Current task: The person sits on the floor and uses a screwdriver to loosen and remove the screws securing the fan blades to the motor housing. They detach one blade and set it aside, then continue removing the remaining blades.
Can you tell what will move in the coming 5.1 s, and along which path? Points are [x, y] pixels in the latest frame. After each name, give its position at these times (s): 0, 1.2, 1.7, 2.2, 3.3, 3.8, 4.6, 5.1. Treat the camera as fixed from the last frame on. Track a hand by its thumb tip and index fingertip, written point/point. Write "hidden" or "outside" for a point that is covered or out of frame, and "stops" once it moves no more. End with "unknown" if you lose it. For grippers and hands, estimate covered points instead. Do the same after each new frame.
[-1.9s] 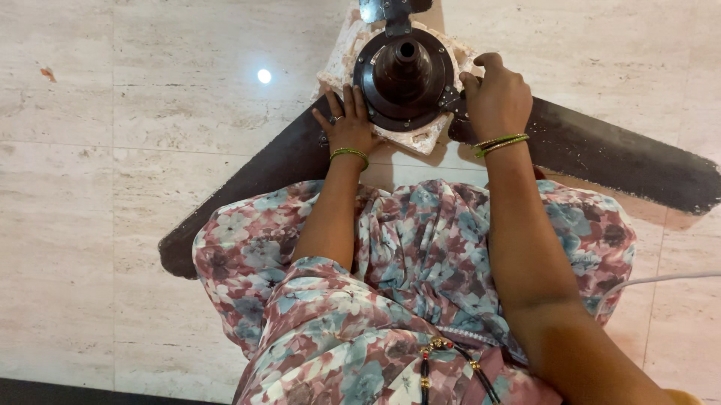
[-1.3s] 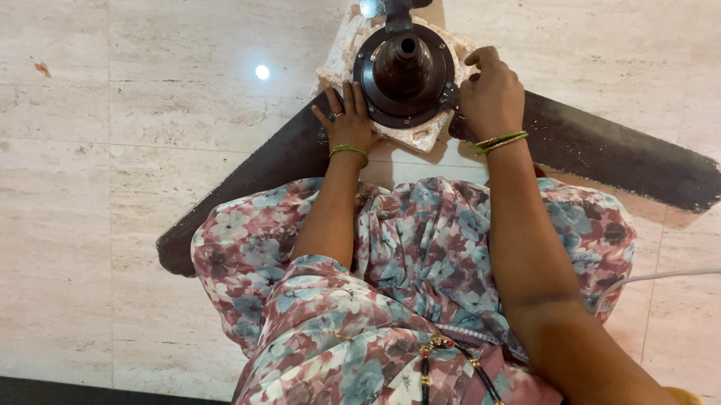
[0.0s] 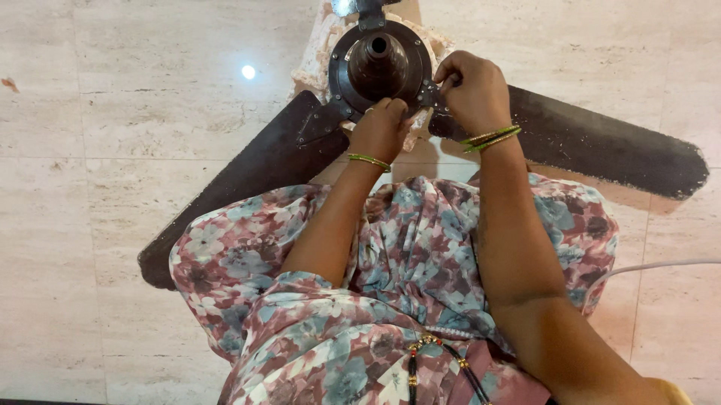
black-handled screwdriver: [449, 79] [460, 65] [455, 65] [449, 69] [447, 72] [442, 74] [444, 79] [460, 66]
left hand: [410, 123]/[401, 111] [400, 123]/[384, 136] [302, 126]/[292, 137] [327, 128]/[314, 135] [337, 134]/[325, 138] stops
right hand: [452, 80]/[442, 76] [458, 54]/[470, 47] [454, 54]/[468, 49] [448, 53]/[465, 55] [454, 53]/[443, 39] [432, 44]/[444, 42] [456, 64]/[453, 55] [476, 52]/[482, 42]

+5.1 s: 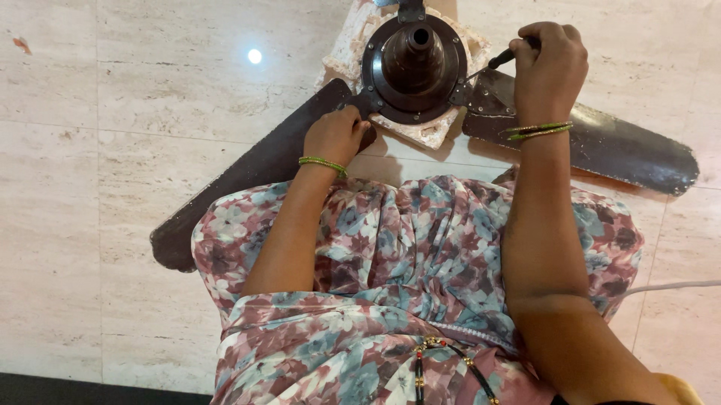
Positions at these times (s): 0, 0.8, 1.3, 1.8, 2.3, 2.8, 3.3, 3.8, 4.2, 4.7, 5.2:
black-handled screwdriver: [500, 58] [496, 59] [490, 60] [488, 59] [485, 62] [482, 65] [486, 67] [485, 62] [484, 62] [480, 68] [488, 74]
right hand: [519, 45]/[526, 35] [507, 43]/[524, 43] [500, 43]/[501, 31] [509, 56]/[481, 40] [490, 36]/[501, 22] [496, 56]/[480, 29] [504, 40]/[501, 44] [489, 66]/[484, 57] [496, 32]/[504, 15] [498, 46]/[508, 5] [491, 69]/[505, 69]

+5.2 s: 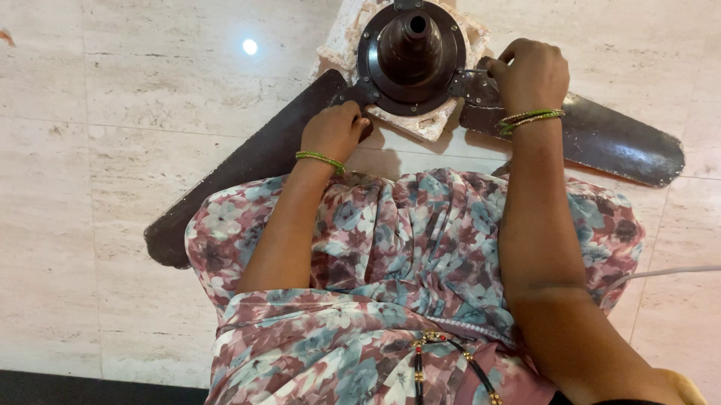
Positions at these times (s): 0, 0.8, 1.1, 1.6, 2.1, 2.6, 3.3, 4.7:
right hand: [489, 65]/[503, 65] [498, 66]/[491, 67] [501, 67]/[493, 58] [500, 61]/[502, 45] [496, 60]/[499, 46] [489, 38]/[493, 25] [475, 44]/[483, 24] [488, 46]/[493, 32]

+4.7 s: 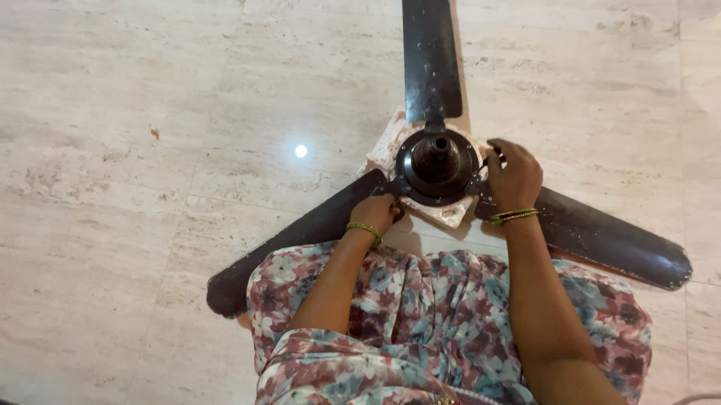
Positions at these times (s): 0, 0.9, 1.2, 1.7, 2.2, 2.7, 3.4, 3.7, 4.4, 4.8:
black-handled screwdriver: [488, 161] [487, 157] [488, 161] [492, 148] [487, 153] [490, 158] [504, 152] [517, 149] [525, 148] [525, 145]
left hand: [397, 206]/[392, 206] [395, 213]/[395, 213] [393, 218]/[397, 217] [402, 214]/[404, 213] [419, 221]/[418, 222] [421, 218]/[419, 216] [441, 208]/[434, 203] [467, 188]/[466, 177] [467, 179]/[465, 179] [481, 180]/[466, 190]
right hand: [490, 151]/[493, 142] [489, 151]/[495, 142] [496, 151]/[497, 137] [485, 153]/[492, 137] [483, 153]/[487, 136] [488, 147]/[496, 134] [512, 153]/[504, 145] [525, 152]/[520, 143] [533, 150]/[530, 142] [534, 144]/[534, 132]

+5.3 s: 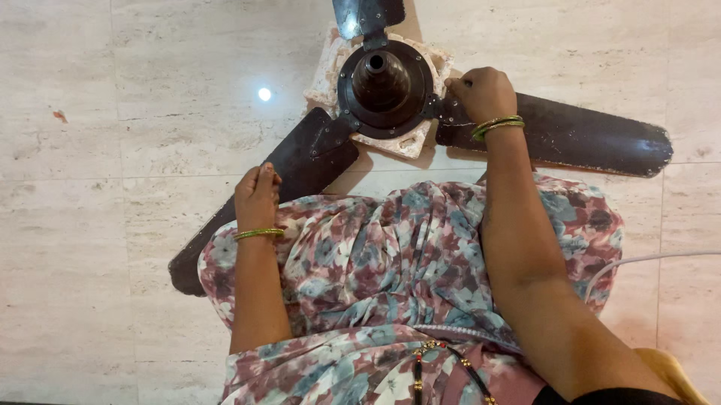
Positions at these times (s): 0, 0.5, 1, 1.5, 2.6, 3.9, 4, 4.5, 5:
black-handled screwdriver: [495, 86] [504, 116] [511, 140] hidden [399, 131] [385, 124] [386, 122] [384, 120] [377, 128]
left hand: [268, 161]/[277, 181] [287, 125]/[295, 147] [288, 125]/[295, 148] [287, 126]/[293, 146] [366, 161]/[360, 151] [369, 146]/[365, 146] [351, 133]/[350, 135] [337, 125]/[332, 135] [334, 122]/[333, 136]
right hand: [451, 82]/[460, 89] [449, 117]/[456, 99] [450, 107]/[467, 88] [518, 79]/[537, 78] [467, 71]/[441, 107] [381, 129]/[384, 101] [387, 116]/[397, 87] [386, 109]/[395, 86] [376, 119]/[383, 97]

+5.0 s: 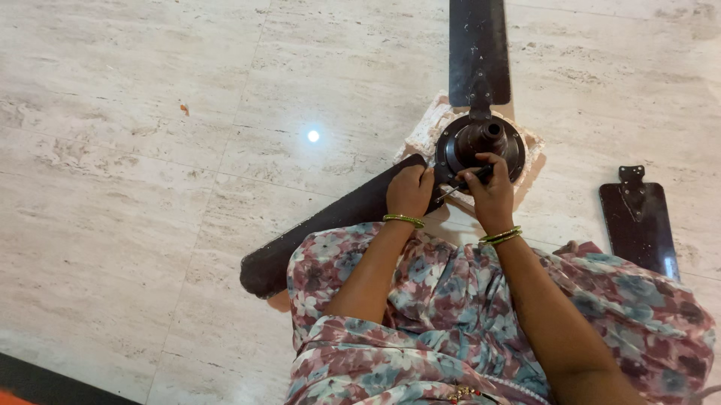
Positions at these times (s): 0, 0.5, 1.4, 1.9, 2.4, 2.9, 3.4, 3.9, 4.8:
black-handled screwdriver: [466, 181] [470, 177] [481, 162] [470, 164] [464, 161] [461, 159] [460, 161] [463, 158] [461, 165]
left hand: [431, 168]/[424, 180] [426, 172]/[417, 173] [434, 207]/[432, 207] [431, 209]/[435, 210] [432, 208]/[436, 210] [432, 208]/[436, 209] [434, 206]/[435, 208] [438, 206]/[435, 209] [430, 205]/[431, 206]
right hand: [468, 173]/[478, 157] [475, 171]/[482, 153] [487, 163]/[495, 142] [470, 164]/[477, 145] [463, 161]/[471, 143] [458, 156]/[468, 140] [455, 150]/[467, 144] [459, 152]/[470, 146] [463, 152]/[467, 148]

